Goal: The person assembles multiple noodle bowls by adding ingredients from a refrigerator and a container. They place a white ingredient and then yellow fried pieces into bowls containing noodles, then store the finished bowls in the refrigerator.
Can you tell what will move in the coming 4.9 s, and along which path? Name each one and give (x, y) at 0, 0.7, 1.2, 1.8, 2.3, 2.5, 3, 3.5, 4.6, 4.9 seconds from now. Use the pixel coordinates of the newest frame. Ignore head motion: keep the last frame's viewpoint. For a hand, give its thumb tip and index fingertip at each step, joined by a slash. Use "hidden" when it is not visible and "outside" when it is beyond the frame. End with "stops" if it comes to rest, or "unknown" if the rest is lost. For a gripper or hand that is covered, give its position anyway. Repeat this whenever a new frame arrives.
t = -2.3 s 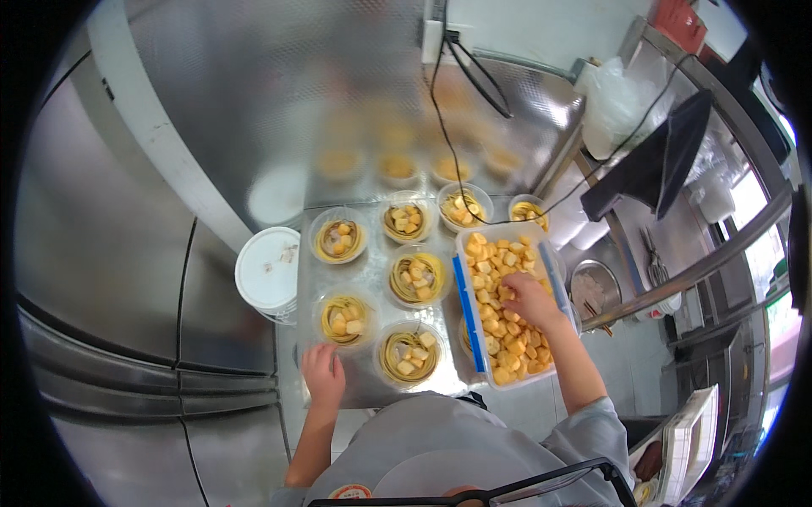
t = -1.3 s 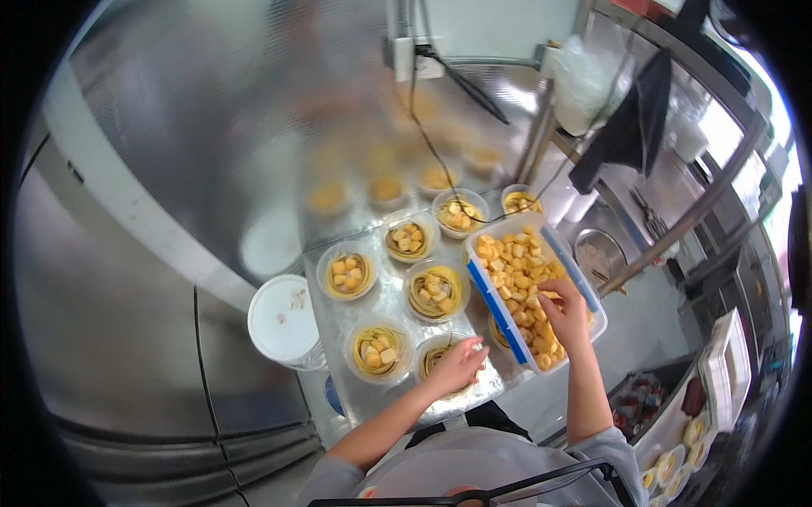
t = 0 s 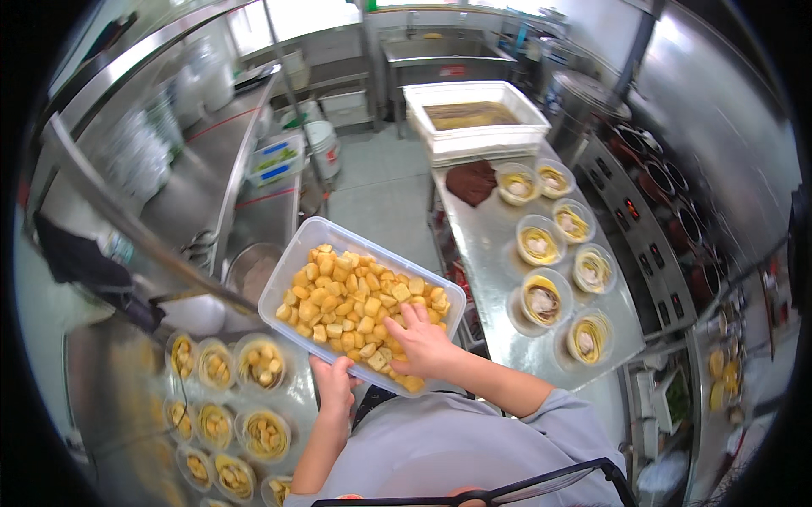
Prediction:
clear plastic tub of fried tofu with blue clips: (363, 305) (435, 227) (471, 223) (471, 233) (472, 233) (466, 234) stops
handful of fried tofu puffs: hidden hidden (497, 239) (570, 328) (551, 270) (548, 261) (541, 241) stops
left hand: (347, 360)/(330, 347) (411, 257)/(402, 245) (442, 245)/(436, 236) (440, 247)/(433, 244) (438, 258)/(435, 248) (432, 256)/(430, 241) stops
right hand: (396, 369)/(387, 319) (440, 268)/(436, 253) (490, 237)/(496, 224) (562, 309)/(564, 317) (540, 258)/(555, 262) (525, 232)/(545, 225) (461, 267)/(466, 235) (466, 258)/(464, 248) (465, 239)/(466, 222) (471, 226)/(472, 219)

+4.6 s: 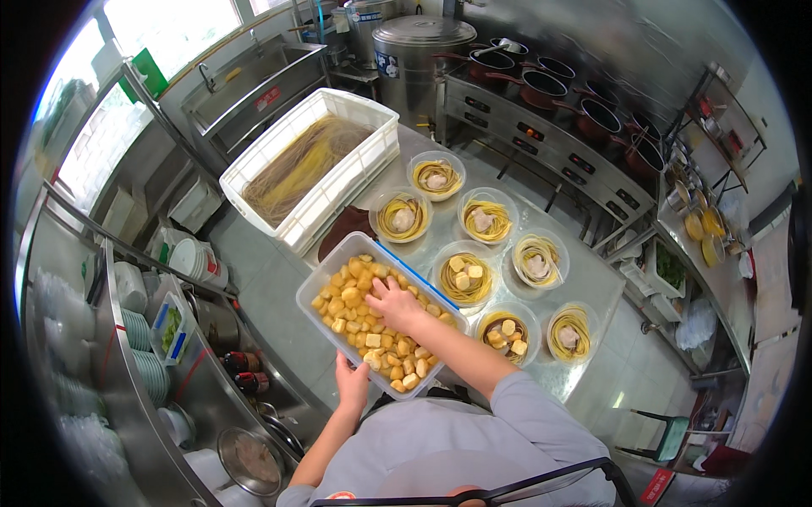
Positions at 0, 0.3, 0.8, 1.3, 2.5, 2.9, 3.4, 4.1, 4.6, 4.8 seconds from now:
handful of fried tofu puffs: hidden (381, 296) (395, 211) (401, 214) stops
handful of fried tofu puffs: hidden hidden hidden (349, 290) (539, 260) stops
handful of fried tofu puffs: hidden hidden hidden hidden hidden hidden (368, 312) (586, 328) (586, 336) (580, 333)
right hand: (383, 316)/(373, 300) (381, 309)/(376, 302) (362, 257)/(362, 232) (356, 311)/(344, 293) (407, 328)/(397, 306) (375, 348)/(364, 322) (377, 339)/(364, 319) (573, 337)/(585, 325) (581, 338)/(596, 330) (572, 333)/(590, 326)

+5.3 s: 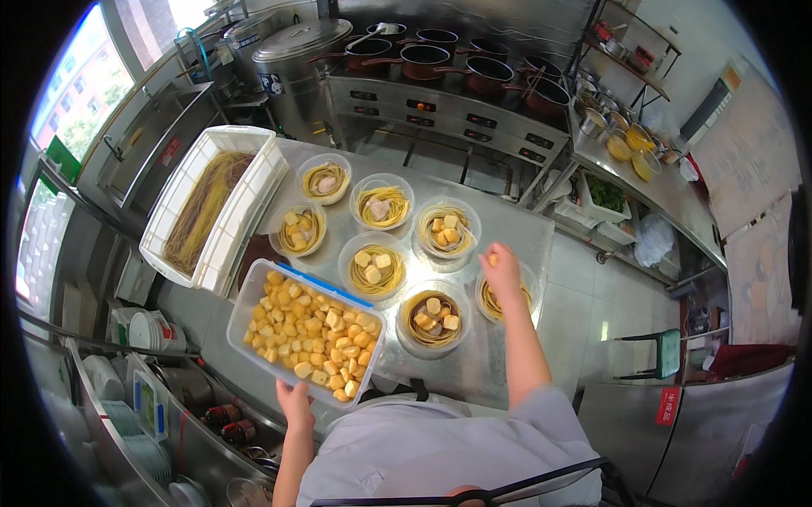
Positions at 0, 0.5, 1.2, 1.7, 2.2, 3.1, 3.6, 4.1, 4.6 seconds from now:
handful of fried tofu puffs: hidden hidden hidden hidden hidden (354, 330) (380, 207) (401, 203) (401, 203)
handful of fried tofu puffs: hidden hidden hidden hidden hidden hidden hidden (302, 358) (306, 314)
right hand: (481, 259)/(490, 255) (460, 229)/(459, 212) (458, 228)/(464, 221) (405, 240)/(416, 238) (354, 271)/(349, 249) (347, 345)/(336, 334) (348, 242)/(342, 211) (324, 369)/(292, 357) (304, 328)/(297, 319)

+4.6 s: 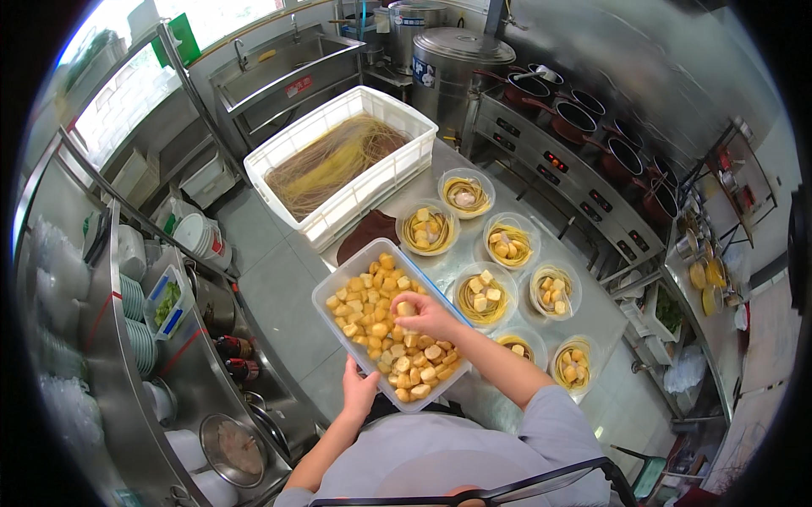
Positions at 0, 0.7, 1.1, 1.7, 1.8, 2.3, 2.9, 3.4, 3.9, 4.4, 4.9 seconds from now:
clear plastic tub of fried tofu with blue clips: (393, 324) (396, 316) (397, 316) (398, 326) (396, 328) (285, 364) (351, 416) (524, 474) (591, 408) (602, 429) outside
handful of fried tofu puffs: (406, 309) (474, 195) (474, 195) (474, 195) (474, 195) (474, 195) (474, 195) hidden hidden hidden hidden
left hand: (377, 373)/(365, 347) (378, 381)/(364, 355) (377, 381)/(362, 356) (376, 374)/(371, 363) (376, 374)/(372, 364) (296, 405)/(292, 404) (296, 451)/(281, 416) (399, 504)/(396, 493) (561, 376)/(565, 378) (588, 397)/(594, 395) (600, 475)/(607, 477)
right hand: (398, 321)/(395, 311) (479, 174)/(482, 178) (464, 185)/(468, 180) (440, 237)/(430, 220) (450, 231)/(444, 221) (477, 255)/(475, 243) (551, 418)/(564, 403) outside outside outside outside

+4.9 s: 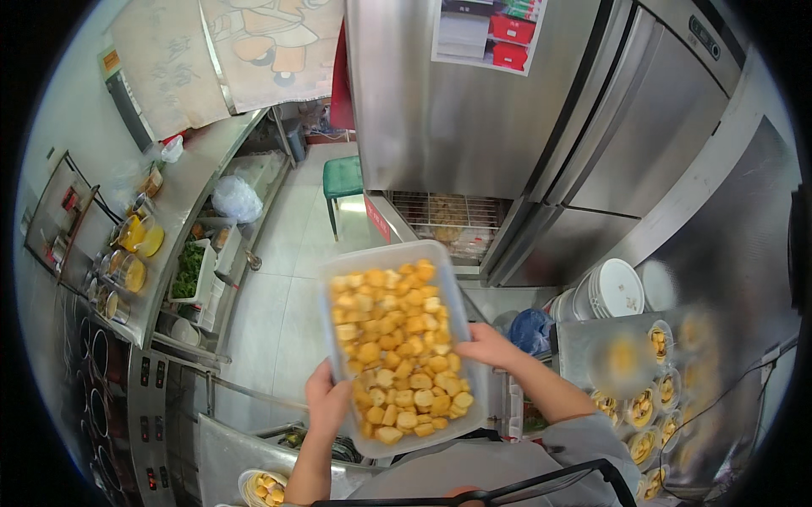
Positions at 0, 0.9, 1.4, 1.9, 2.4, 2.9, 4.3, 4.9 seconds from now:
clear plastic tub of fried tofu with blue clips: (398, 349) (450, 233) (465, 207) (465, 207) hidden hidden hidden hidden
lower steel fridge door with red label: (391, 224) (373, 266) (398, 264) (501, 208) (501, 208) (501, 208) (501, 208) hidden
upper steel fridge door: (647, 133) (647, 133) (647, 133) (637, 132) (641, 168) (630, 149) (606, 127) (606, 127)
clear bowl of noodles and tofu: hidden hidden hidden hidden hidden (617, 364) (623, 347) (591, 325)
clear bowl of noodles and tofu: (641, 406) (641, 406) (641, 406) (641, 406) (641, 406) (641, 406) (641, 406) (635, 375)
left hand: (348, 382)/(349, 361) (321, 346)/(313, 342) (364, 346)/(358, 342) (465, 265)/(472, 257) (531, 169)/(524, 151) (540, 200)/(534, 176) (588, 315)/(590, 309) (613, 295)/(612, 297)
right hand: (454, 349)/(452, 345) (454, 243)/(454, 246) (490, 234)/(498, 231) (561, 165)/(569, 158) (603, 237)/(608, 220) (591, 241)/(611, 227) (627, 373)/(622, 368) (608, 399)/(600, 398)

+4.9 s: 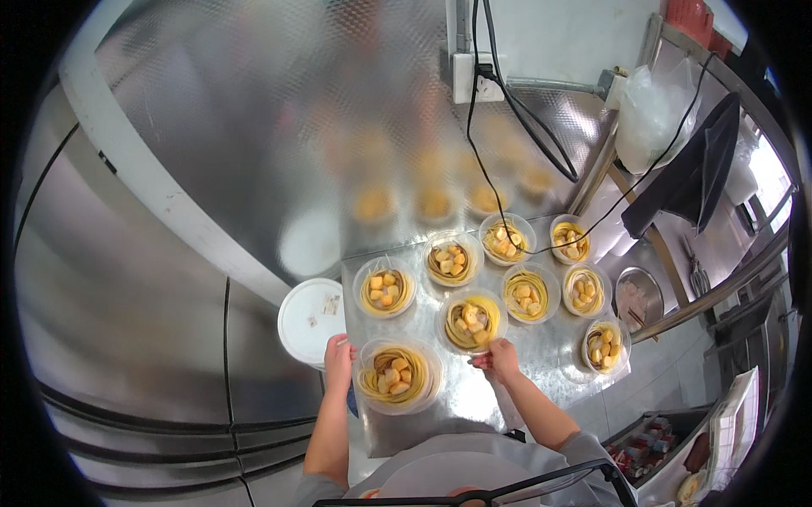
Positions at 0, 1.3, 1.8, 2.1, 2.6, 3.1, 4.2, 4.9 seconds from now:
clear bowl of noodles and tofu: (472, 322) (399, 367) stops
clear bowl of noodles and tofu: (384, 288) (442, 258) stops
clear bowl of dark and yellow noodles and tofu: (604, 345) (604, 345) (602, 344) (604, 345) (597, 355) (588, 378) (504, 378) (504, 378)
clear bowl of noodles and tofu: (570, 240) (570, 240) (570, 240) (570, 240) (570, 240) (548, 217) hidden hidden
clear bowl of noodles and tofu: (585, 290) (585, 290) (585, 290) (585, 290) (585, 290) (585, 290) (585, 290) (541, 290)
clear bowl of noodles and tofu: (528, 294) (528, 294) (528, 294) (528, 294) (528, 294) (528, 294) (528, 294) (557, 322)
left hand: (350, 342)/(350, 336) (475, 290)/(466, 284) (498, 305)/(491, 287) (495, 309)/(483, 300) (538, 235)/(533, 223) (526, 215)/(524, 214) (447, 387)/(448, 378) (476, 262)/(474, 266)
right hand: (492, 340)/(487, 346) (589, 363)/(573, 372) (577, 372)/(568, 376) (580, 377)/(571, 381) (582, 388)/(569, 393) (578, 414)/(567, 416) (586, 309)/(580, 311) (549, 313)/(550, 299)

